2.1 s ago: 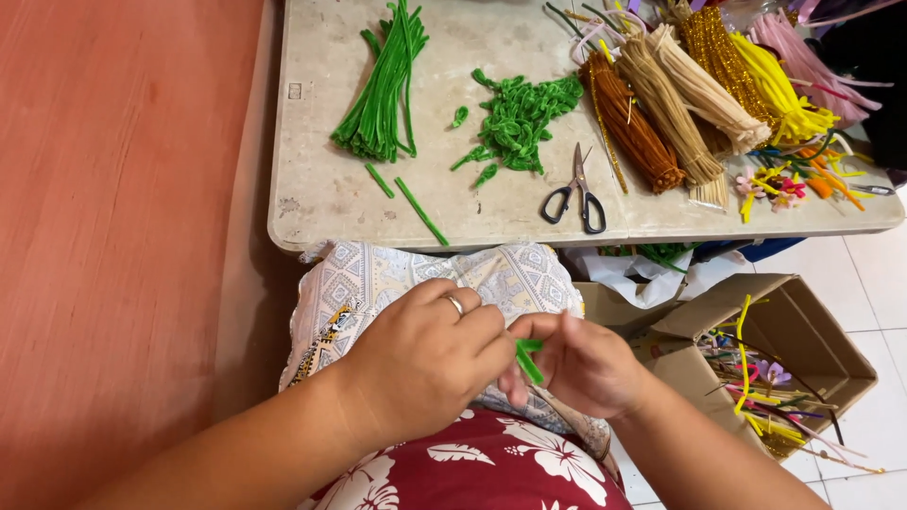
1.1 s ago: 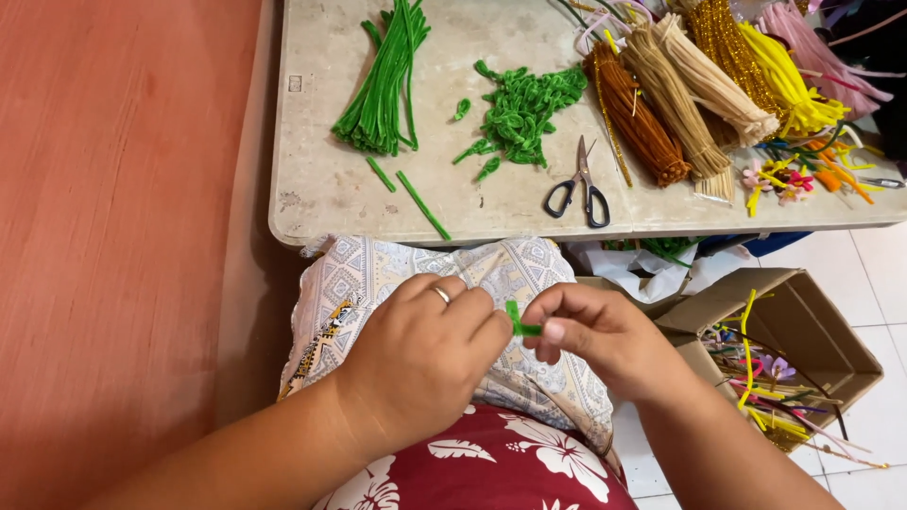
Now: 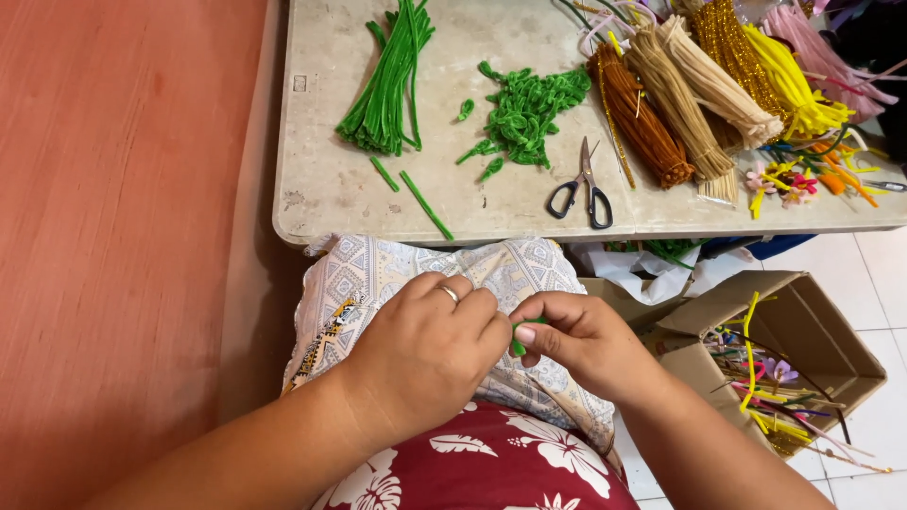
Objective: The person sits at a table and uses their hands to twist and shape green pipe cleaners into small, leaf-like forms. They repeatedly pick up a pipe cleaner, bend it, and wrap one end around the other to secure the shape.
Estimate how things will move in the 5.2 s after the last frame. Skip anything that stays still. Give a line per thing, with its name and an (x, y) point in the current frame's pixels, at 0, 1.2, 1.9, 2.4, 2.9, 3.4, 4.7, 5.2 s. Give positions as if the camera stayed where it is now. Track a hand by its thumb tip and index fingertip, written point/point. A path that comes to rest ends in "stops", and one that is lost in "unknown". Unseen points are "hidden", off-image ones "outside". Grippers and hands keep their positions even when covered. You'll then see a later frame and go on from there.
green pipe cleaner leaf: (520, 337) (509, 338) (535, 327) (537, 337) (545, 341) (563, 337) (530, 307) (544, 325)
left hand: (484, 324)/(482, 340) (484, 341)/(475, 354) (507, 335)/(496, 345) (511, 342)/(499, 351) (521, 345)/(510, 354) (534, 343)/(527, 349) (510, 321)/(502, 332) (509, 330)/(508, 329)
right hand: (519, 333)/(511, 339) (848, 254)/(771, 230) unknown

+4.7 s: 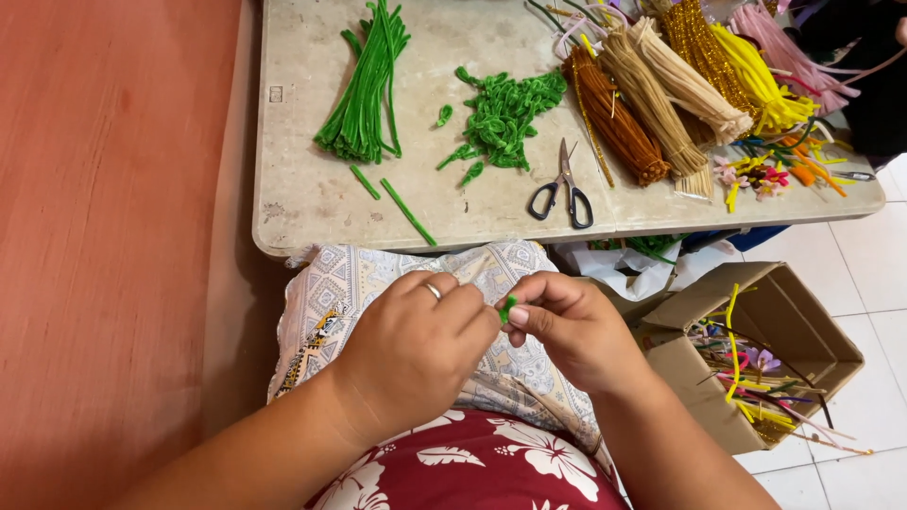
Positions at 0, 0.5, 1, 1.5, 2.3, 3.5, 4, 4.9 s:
green pipe cleaner leaf: (506, 309) (519, 326) (501, 354) (525, 332) (485, 373) (484, 290) (479, 308) (487, 281)
left hand: (485, 323)/(479, 334) (486, 333)/(484, 331) (499, 350)/(488, 368) (503, 325)/(493, 324) (492, 361)/(481, 379) (477, 286)/(482, 277) (472, 286)/(480, 300) (469, 266)/(491, 290)
right hand: (515, 314)/(512, 314) (562, 311)/(511, 315) (520, 348)/(521, 333) (550, 303)/(517, 328) (525, 373)/(519, 363) (494, 309)/(489, 305) (481, 324)/(480, 328) (489, 302)/(485, 306)

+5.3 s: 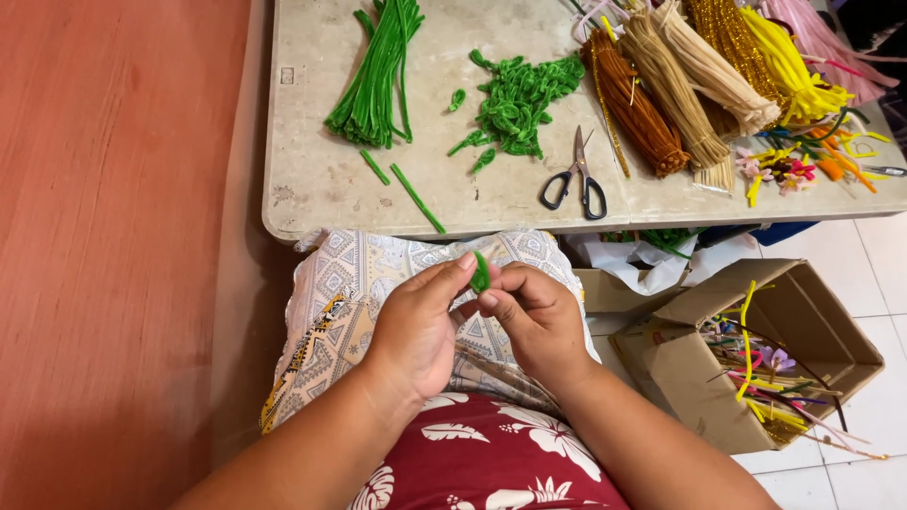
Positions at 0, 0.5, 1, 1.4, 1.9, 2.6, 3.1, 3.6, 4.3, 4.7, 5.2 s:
green pipe cleaner leaf: (480, 273) (457, 264) hidden hidden hidden hidden hidden hidden hidden hidden hidden
longer green pipe cleaner piece: (417, 198) (417, 198) (417, 198) (421, 181) (354, 171) (445, 200) (469, 420) (449, 400) (487, 268) (455, 297) (455, 296)
short green pipe cleaner piece: (374, 167) (374, 167) (374, 167) (374, 167) (374, 167) (410, 229) (490, 382) (457, 344) (463, 290) (455, 311) (448, 296)
left hand: (475, 253)/(491, 274) (432, 243)/(463, 245) (334, 280)/(351, 274) (366, 308)/(380, 305) (385, 308)/(399, 311) (391, 297)/(406, 298) (457, 355)/(484, 325) (442, 338)/(460, 323) (446, 313)/(460, 294) (460, 315)/(462, 311) (458, 311)/(460, 308)
right hand: (485, 294)/(485, 299) (461, 289)/(462, 282) (511, 142)/(512, 136) (448, 212)/(440, 207) (385, 206)/(372, 189) (438, 244)/(441, 238) (470, 413)/(497, 388) (459, 381)/(452, 378) (479, 299)/(480, 280) (467, 313)/(464, 301) (476, 305)/(473, 294)

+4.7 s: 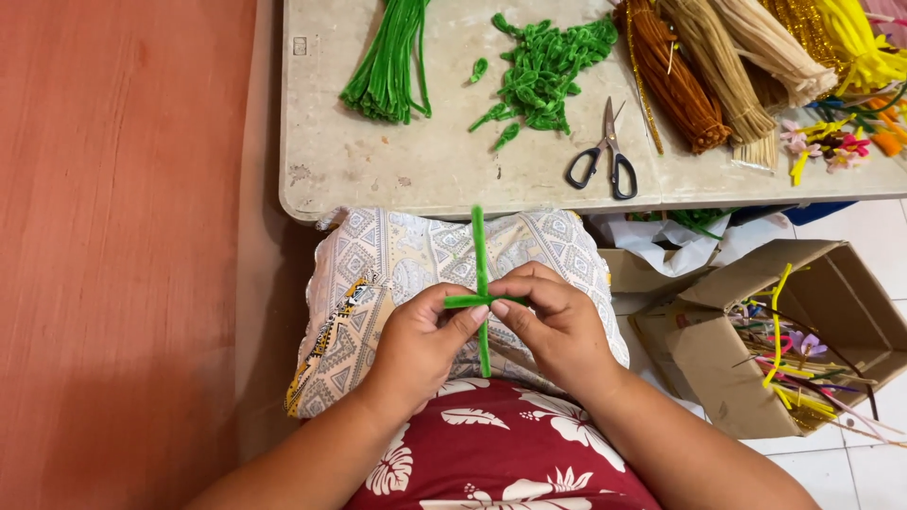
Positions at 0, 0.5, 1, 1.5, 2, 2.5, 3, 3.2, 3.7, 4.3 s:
longer green pipe cleaner piece: (482, 290) (482, 289) (488, 291) (485, 293) (476, 291) (478, 297) (505, 305) (507, 306) (492, 326) (484, 319)
short green pipe cleaner piece: (479, 300) (471, 284) (472, 287) (467, 292) (472, 298) (474, 307) (480, 321) (483, 325) (502, 331) (518, 319)
left hand: (484, 304)/(486, 299) (481, 300)/(483, 297) (481, 302)/(480, 295) (480, 305)/(477, 301) (472, 306)/(467, 300) (469, 316)/(463, 316) (478, 337)/(477, 333) (478, 342)/(476, 337) (493, 336)/(494, 327) (491, 330)/(496, 311)
right hand: (491, 303)/(489, 289) (500, 293)/(497, 281) (504, 296)/(498, 286) (499, 303)/(495, 298) (534, 278)/(500, 275) (492, 323)/(494, 310) (486, 324)/(485, 312) (486, 328)/(486, 315) (500, 329)/(504, 329) (525, 317)/(537, 313)

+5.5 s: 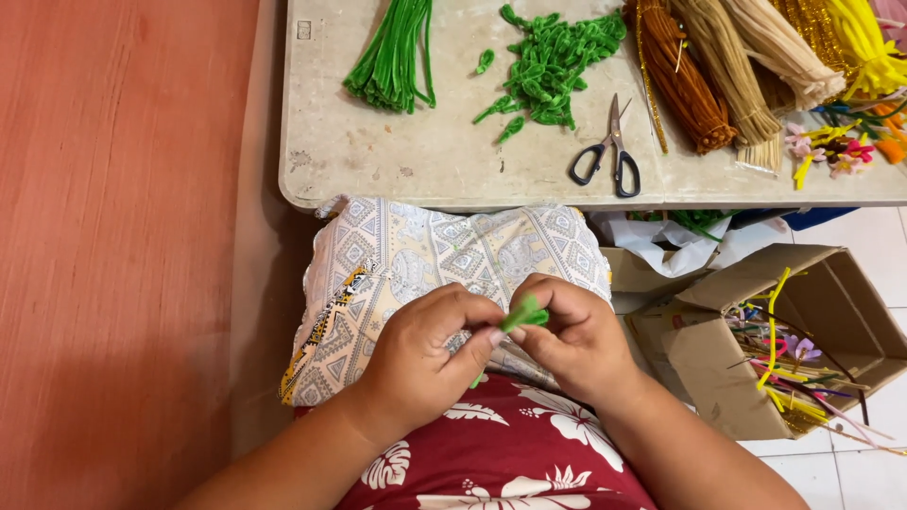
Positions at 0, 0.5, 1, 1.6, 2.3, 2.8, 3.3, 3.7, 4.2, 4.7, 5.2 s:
longer green pipe cleaner piece: (512, 322) (506, 312) (510, 311) (503, 320) (509, 306) (500, 308) (506, 276) (498, 295) (489, 327) (480, 324) (492, 316)
short green pipe cleaner piece: (531, 317) (531, 311) (527, 311) (524, 300) (533, 294) (528, 307) (529, 294) (528, 297) (509, 341) (500, 319) (497, 318)
left hand: (501, 333)/(502, 321) (489, 316)/(494, 310) (499, 329)/(494, 319) (500, 332)/(490, 296) (478, 309)/(477, 297) (495, 309)/(483, 327) (508, 305)/(495, 307) (494, 295)/(485, 322) (495, 327)/(475, 334) (479, 310)/(473, 317) (476, 307)/(469, 317)
right hand: (514, 331)/(513, 325) (519, 316)/(519, 316) (504, 326)/(510, 321) (512, 311)/(510, 308) (519, 305)/(518, 300) (509, 319)/(510, 310) (514, 302)/(514, 295) (510, 304)/(513, 297) (508, 308)/(492, 275) (507, 310)/(511, 310) (502, 322)/(500, 313)

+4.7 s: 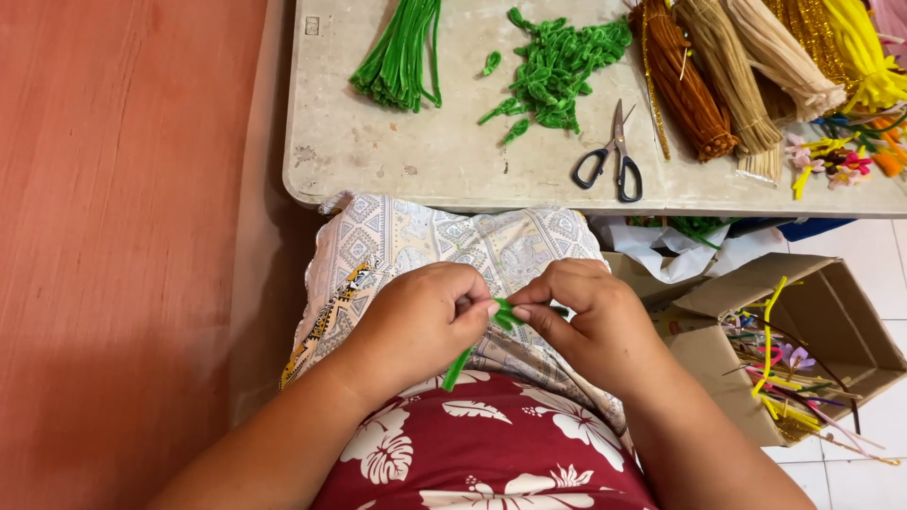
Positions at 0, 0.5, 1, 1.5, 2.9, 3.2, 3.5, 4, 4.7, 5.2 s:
longer green pipe cleaner piece: (485, 323) (496, 316) (497, 323) (508, 308) (500, 305) (501, 307) (510, 309) (513, 308) (514, 289) (518, 287)
short green pipe cleaner piece: (505, 319) (501, 317) (496, 322) (505, 298) (514, 284) (518, 284) (516, 280) (514, 279) (502, 294) (501, 284)
left hand: (484, 309)/(477, 316) (481, 306)/(474, 316) (486, 304)/(478, 309) (489, 289)/(493, 289) (500, 289)/(503, 273) (505, 286)/(500, 273) (505, 283)/(501, 273) (508, 289)/(498, 277) (494, 275)/(496, 265) (499, 278)/(497, 264)
right hand: (512, 309)/(516, 310) (506, 322)/(503, 313) (501, 336)/(500, 329) (500, 323)/(503, 322) (500, 298)/(503, 296) (505, 298)/(509, 301) (504, 296)/(507, 299) (507, 297)/(509, 300) (491, 313)/(499, 287) (515, 297)/(520, 274)

